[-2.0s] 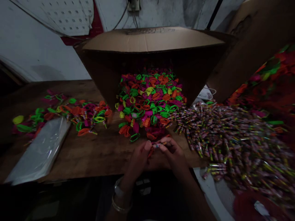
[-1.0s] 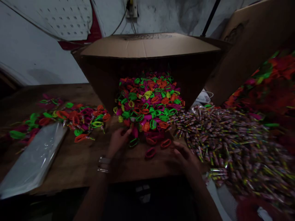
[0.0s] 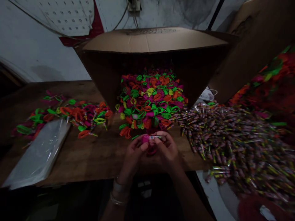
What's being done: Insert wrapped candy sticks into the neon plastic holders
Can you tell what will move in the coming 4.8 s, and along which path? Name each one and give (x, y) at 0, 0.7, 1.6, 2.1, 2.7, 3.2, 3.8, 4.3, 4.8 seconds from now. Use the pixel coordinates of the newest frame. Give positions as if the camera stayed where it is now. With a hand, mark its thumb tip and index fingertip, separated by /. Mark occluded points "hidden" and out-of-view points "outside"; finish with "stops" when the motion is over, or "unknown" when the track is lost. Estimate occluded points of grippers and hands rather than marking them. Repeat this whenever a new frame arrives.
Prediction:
pink plastic holder: (146, 139) (146, 147) hidden hidden hidden hidden hidden hidden hidden
green plastic holder: hidden hidden hidden hidden (144, 146) (148, 149) (149, 149) (146, 147) hidden
wrapped candy stick: hidden hidden hidden hidden (174, 134) (161, 146) (163, 146) (157, 144) hidden
left hand: (148, 143)/(144, 135) (156, 152)/(151, 146) (88, 121)/(107, 120) (143, 112)/(144, 112) (147, 142)/(146, 135) (160, 153)/(155, 148) (158, 153)/(157, 147) (151, 146)/(147, 138) (111, 118)/(111, 115)
right hand: (155, 138)/(156, 135) (159, 140)/(159, 138) (168, 138)/(168, 134) (182, 132)/(180, 127) (173, 134)/(173, 131) (161, 147)/(158, 144) (162, 145)/(158, 145) (156, 143)/(156, 135) (182, 144)/(180, 136)

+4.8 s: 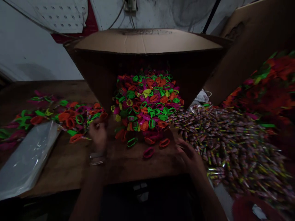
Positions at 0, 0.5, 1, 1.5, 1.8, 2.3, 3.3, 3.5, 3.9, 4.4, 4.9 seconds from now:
green plastic holder: hidden hidden (141, 138) (147, 144) (142, 149) (142, 151) (144, 152) (112, 130) (100, 135) (80, 144) (80, 144)
wrapped candy stick: hidden hidden (163, 146) (155, 145) (157, 148) (156, 150) (157, 150) (111, 117) (102, 126) (89, 140) (89, 140)
orange plastic holder: hidden hidden hidden hidden hidden hidden (119, 135) (123, 137) (130, 139) (141, 144) (141, 150)
wrapped candy stick: hidden hidden hidden hidden hidden hidden hidden hidden hidden (169, 128) (166, 149)
left hand: (105, 120)/(106, 117) (135, 121)/(134, 121) (139, 131)/(142, 128) (150, 146)/(149, 136) (152, 154)/(149, 147) (151, 154)/(147, 148) (152, 156)/(148, 148) (104, 133)/(118, 133) (121, 132)/(116, 134) (143, 146)/(138, 137) (151, 150)/(149, 144)
right hand: (178, 146)/(177, 139) (181, 133)/(175, 130) (157, 142)/(156, 140) (152, 146)/(152, 142) (155, 148)/(156, 145) (156, 148)/(155, 146) (155, 152)/(151, 151) (160, 151)/(159, 141) (178, 146)/(175, 143) (167, 134)/(165, 129) (162, 151)/(164, 147)

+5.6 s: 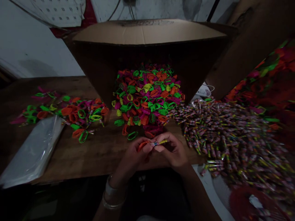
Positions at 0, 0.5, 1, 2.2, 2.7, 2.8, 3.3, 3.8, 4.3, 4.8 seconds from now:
orange plastic holder: (144, 147) (140, 138) (105, 112) (105, 112) (105, 112) (105, 112) (105, 112) (105, 112) (105, 112) hidden
wrapped candy stick: (159, 143) (151, 139) hidden hidden hidden hidden hidden hidden hidden hidden
orange plastic holder: (125, 129) (125, 129) (125, 129) (142, 136) (145, 149) (145, 149) (146, 150) (139, 147) (123, 127) (111, 113)
wrapped candy stick: hidden hidden hidden hidden (161, 142) (161, 143) (157, 145) (153, 145) hidden hidden
green plastic holder: (119, 123) (119, 123) (119, 123) (119, 123) (119, 123) (119, 123) (119, 123) (119, 123) (119, 123) (127, 131)
left hand: (153, 144)/(152, 144) (136, 137)/(135, 134) (101, 124)/(101, 123) (136, 135)/(141, 129) (145, 142)/(149, 141) (144, 140)/(150, 141) (148, 138)/(149, 150) (147, 145)/(145, 151) (84, 126)/(105, 125) (122, 123)/(122, 123)
right hand: (156, 146)/(158, 144) (155, 143)/(158, 127) (186, 134)/(185, 128) (147, 157)/(143, 146) (161, 142)/(161, 138) (161, 142)/(161, 139) (157, 143)/(156, 142) (152, 145)/(149, 146) (152, 145)/(152, 131) (184, 124)/(179, 121)

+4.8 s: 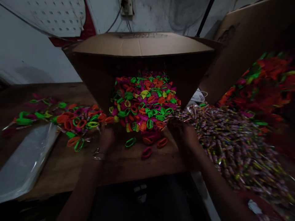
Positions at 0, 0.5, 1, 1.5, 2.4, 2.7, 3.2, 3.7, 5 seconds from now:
green plastic holder: (124, 137) (135, 149) (134, 154) (140, 158) (96, 120) hidden hidden hidden hidden
wrapped candy stick: hidden hidden (167, 134) (153, 152) hidden hidden hidden hidden hidden
pink plastic holder: hidden hidden hidden hidden hidden hidden (131, 129) (139, 154) hidden
left hand: (119, 130)/(119, 130) (140, 146)/(135, 138) (143, 153)/(142, 148) (152, 163)/(149, 157) (94, 130)/(109, 129) (133, 126)/(132, 124) (127, 126)/(131, 127) (139, 141)/(144, 149) (99, 128)/(107, 129)
right hand: (180, 129)/(176, 126) (173, 126)/(173, 124) (170, 129)/(168, 130) (155, 150)/(149, 151) (159, 147)/(159, 131) (178, 143)/(176, 139) (178, 124)/(175, 120) (158, 137)/(155, 136) (173, 135)/(173, 127)

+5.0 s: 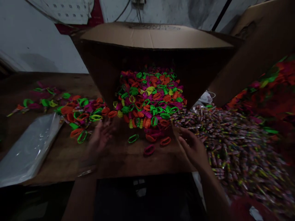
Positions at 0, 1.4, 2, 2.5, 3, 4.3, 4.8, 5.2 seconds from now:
yellow plastic holder: hidden (143, 142) (146, 150) (146, 147) (87, 112) (12, 135) stops
orange plastic holder: hidden hidden hidden hidden hidden (144, 149) (146, 151) (139, 161)
wrapped candy stick: hidden hidden hidden hidden hidden (163, 144) (159, 145) (150, 152)
left hand: (104, 121)/(111, 123) (144, 138)/(146, 137) (153, 150)/(152, 145) (151, 145)/(150, 147) (89, 119)/(103, 116) (155, 157)/(151, 147) (155, 150)/(151, 151) (144, 159)/(141, 151)
right hand: (179, 135)/(178, 127) (154, 149)/(153, 140) (158, 144)/(153, 141) (157, 145)/(151, 145) (162, 142)/(168, 126) (163, 145)/(164, 136) (159, 147)/(160, 144) (151, 151)/(152, 140)

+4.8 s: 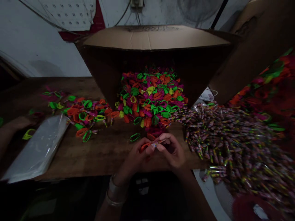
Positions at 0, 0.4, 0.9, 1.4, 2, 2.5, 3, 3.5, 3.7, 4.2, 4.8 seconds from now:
orange plastic holder: (146, 148) (140, 158) hidden hidden hidden hidden hidden hidden hidden hidden hidden
wrapped candy stick: (159, 142) (150, 149) hidden hidden hidden hidden hidden hidden hidden hidden hidden
wrapped candy stick: hidden hidden hidden hidden (165, 136) (160, 147) (159, 149) (159, 145) hidden hidden hidden
left hand: (155, 146)/(151, 149) (144, 156)/(142, 149) (106, 127)/(110, 125) unknown
right hand: (158, 144)/(159, 141) (151, 149)/(152, 138) (164, 153)/(161, 144) (190, 141)/(185, 138) (164, 138)/(161, 136) (158, 148)/(154, 145) (164, 148)/(157, 146) (162, 146)/(163, 134) (170, 146)/(176, 130) (187, 139)/(182, 134) (175, 128)/(174, 126)

